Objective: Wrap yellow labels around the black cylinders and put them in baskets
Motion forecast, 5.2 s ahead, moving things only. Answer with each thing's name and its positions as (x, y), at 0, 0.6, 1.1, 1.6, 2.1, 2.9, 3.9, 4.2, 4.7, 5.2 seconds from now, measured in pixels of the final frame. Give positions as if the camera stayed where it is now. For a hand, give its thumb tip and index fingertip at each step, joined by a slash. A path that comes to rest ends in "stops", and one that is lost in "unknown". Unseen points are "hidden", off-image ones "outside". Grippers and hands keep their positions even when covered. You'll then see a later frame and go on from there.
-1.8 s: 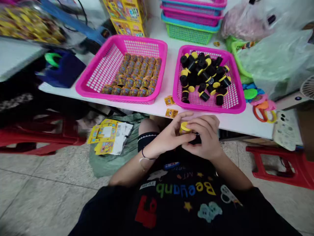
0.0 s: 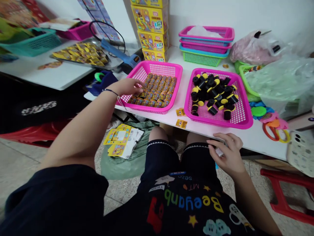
black cylinder with yellow cap: (212, 110) (212, 110) (213, 110) (215, 125) (209, 133) (190, 136) (191, 138) (191, 143) (190, 141) (189, 147)
yellow printed label: (182, 123) (182, 123) (183, 125) (186, 130) (194, 140) (187, 137) (189, 141) stops
left hand: (144, 92)/(143, 89) (151, 89)/(154, 83) (177, 128)/(183, 129) (191, 134)/(187, 130) (194, 142)/(198, 138) (196, 144)/(196, 128) (198, 145)/(198, 120) (202, 156)/(208, 127) (201, 149)/(197, 117) (202, 163)/(213, 133)
right hand: (211, 144)/(208, 142) (220, 126)/(217, 125) (212, 115)/(207, 103) (211, 129)/(219, 117) (212, 133)/(213, 130) (195, 140)/(194, 138) (187, 147)/(188, 137) (186, 152)/(188, 144) (186, 150)/(185, 145) (189, 154)/(187, 146)

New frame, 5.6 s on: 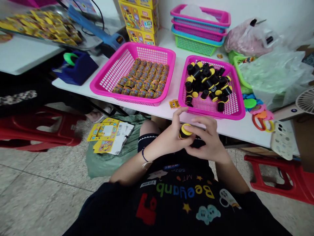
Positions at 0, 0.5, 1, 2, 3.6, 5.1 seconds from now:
black cylinder with yellow cap: (185, 131) (189, 136) (182, 133) (183, 141) hidden hidden
black cylinder with yellow cap: (189, 86) (189, 86) (189, 86) (189, 86) (196, 85) (210, 119)
left hand: (193, 138)/(190, 107) (192, 139)/(193, 113) (191, 137)/(188, 108) (196, 148)/(193, 112) (171, 110)/(176, 110) (190, 134)/(184, 115)
right hand: (185, 142)/(184, 129) (187, 142)/(187, 134) (182, 149)/(181, 130) (183, 151)/(178, 146) (195, 91)/(192, 83) (208, 126)/(211, 114)

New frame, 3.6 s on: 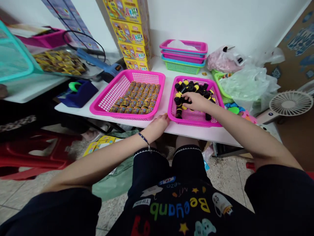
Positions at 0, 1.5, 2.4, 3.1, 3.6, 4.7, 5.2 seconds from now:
black cylinder with yellow cap: (184, 100) (188, 128) (179, 139) (176, 140) (178, 143) (173, 138) (173, 136)
yellow printed label: hidden (179, 142) (175, 142) (173, 143) (175, 145) (174, 142) (173, 139)
left hand: (163, 123)/(168, 122) (178, 143)/(174, 126) (181, 147)/(170, 118) (180, 150)/(167, 125) (181, 153)/(171, 125) (186, 148)/(183, 130) (185, 139)/(175, 123)
right hand: (183, 105)/(181, 98) (191, 134)/(192, 123) (180, 145)/(180, 135) (183, 147)/(179, 134) (187, 147)/(180, 138) (176, 148)/(171, 131) (175, 142)/(172, 133)

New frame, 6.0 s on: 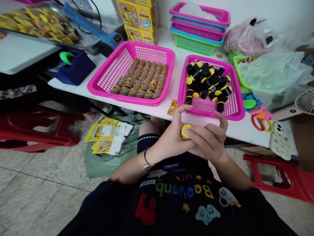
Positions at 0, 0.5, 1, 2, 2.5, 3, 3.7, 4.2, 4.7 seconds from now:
black cylinder with yellow cap: (186, 132) (181, 139) (180, 135) hidden hidden hidden hidden hidden hidden
black cylinder with yellow cap: hidden hidden hidden hidden (194, 97) (208, 117) (199, 133) (174, 129) (195, 127)
yellow printed label: hidden hidden hidden hidden hidden (178, 116) (171, 116) (171, 115) (176, 126)
left hand: (196, 139)/(193, 109) (198, 154)/(207, 119) (195, 147)/(194, 118) (161, 72)/(157, 67) (168, 123)/(177, 117) (178, 120)/(176, 117) (167, 118)/(170, 116) (166, 114)/(168, 116) (180, 125)/(178, 128)
right hand: (185, 142)/(183, 135) (184, 148)/(177, 142) (181, 141)/(177, 140) (206, 104)/(200, 102) (187, 94)/(193, 94) (210, 117)/(212, 111) (198, 135)/(201, 128) (170, 130)/(169, 127) (195, 129)/(199, 124)

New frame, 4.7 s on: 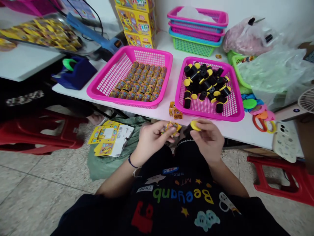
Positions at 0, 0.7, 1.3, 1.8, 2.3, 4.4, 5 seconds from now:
black cylinder with yellow cap: (192, 128) (194, 133) (188, 132) (189, 135) (184, 129) (179, 151) (143, 70)
yellow printed label: (173, 128) (183, 137) (177, 135) (178, 138) (179, 133) hidden hidden
left hand: (177, 127)/(176, 130) (183, 139)/(188, 115) (186, 141)/(187, 119) (188, 145)/(182, 121) (191, 141)/(174, 111) (191, 171)/(209, 136) (152, 71)/(148, 70)
right hand: (192, 131)/(196, 126) (201, 130)/(203, 131) (187, 141)/(195, 135) (188, 140)/(196, 143) (182, 139)/(185, 126) (181, 154)/(176, 152) (195, 146)/(192, 141)

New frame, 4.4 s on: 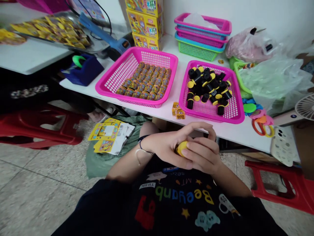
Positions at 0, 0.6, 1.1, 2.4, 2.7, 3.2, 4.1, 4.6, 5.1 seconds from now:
black cylinder with yellow cap: (183, 148) (150, 71) hidden hidden hidden hidden hidden hidden hidden
black cylinder with yellow cap: (221, 110) (221, 110) (221, 110) (209, 127) (207, 125) (206, 126) (208, 129) (198, 125) (204, 127)
yellow printed label: hidden (181, 115) (181, 115) (178, 129) (191, 139) (187, 136) (189, 137) (188, 133) (187, 134)
left hand: (193, 167)/(212, 135) (158, 73)/(154, 71) (166, 84)/(167, 81) (188, 130)/(184, 128) (192, 141)/(190, 124) (193, 142)/(188, 143) (193, 136)/(178, 112) (188, 136)/(185, 111) (194, 142)/(177, 121)
right hand: (184, 152)/(179, 150) (196, 146)/(194, 140) (201, 132)/(197, 129) (205, 132)/(215, 124) (202, 130)/(212, 122) (202, 131)/(210, 124) (203, 135)/(213, 124) (199, 130)/(203, 124) (202, 133)/(210, 128)

